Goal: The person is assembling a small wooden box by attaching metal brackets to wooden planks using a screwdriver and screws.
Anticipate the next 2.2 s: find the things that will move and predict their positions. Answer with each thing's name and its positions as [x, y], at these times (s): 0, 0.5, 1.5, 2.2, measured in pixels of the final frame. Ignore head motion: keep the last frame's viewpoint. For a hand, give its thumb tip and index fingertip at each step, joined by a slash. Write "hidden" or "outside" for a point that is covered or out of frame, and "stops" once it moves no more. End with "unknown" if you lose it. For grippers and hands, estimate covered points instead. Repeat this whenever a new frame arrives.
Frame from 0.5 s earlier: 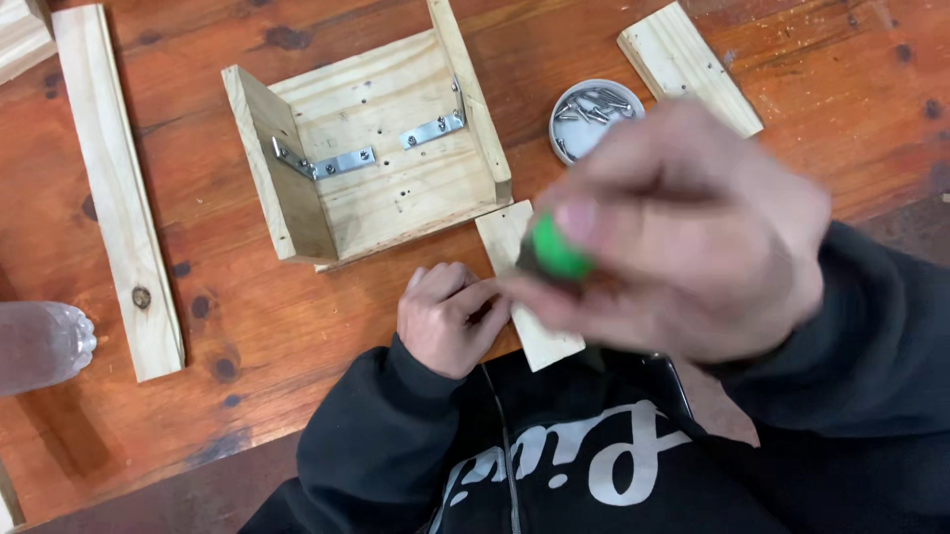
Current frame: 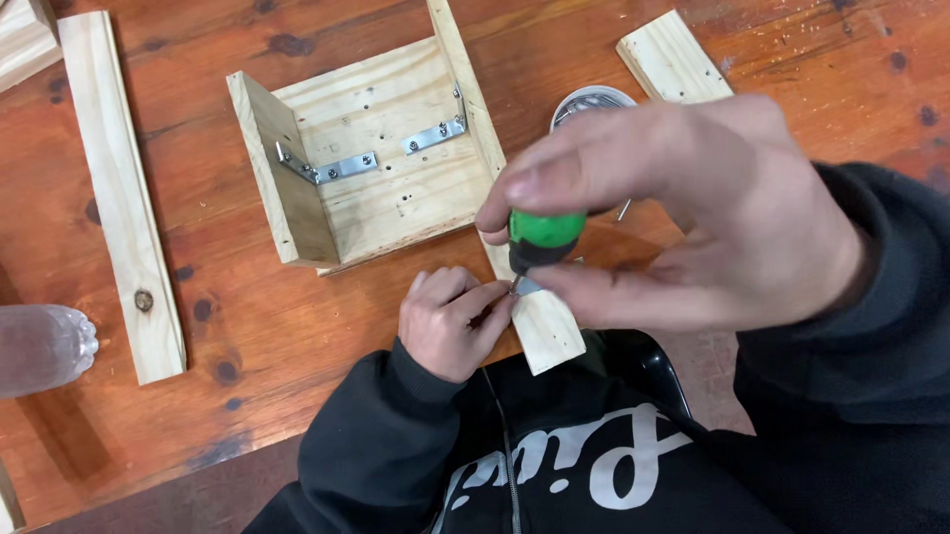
green and black screwdriver: [540, 237] [534, 278] [551, 216] [832, 137]
right hand: [528, 282]/[533, 196] [506, 319]/[523, 234] [525, 247]/[556, 152] [801, 139]/[904, 80]

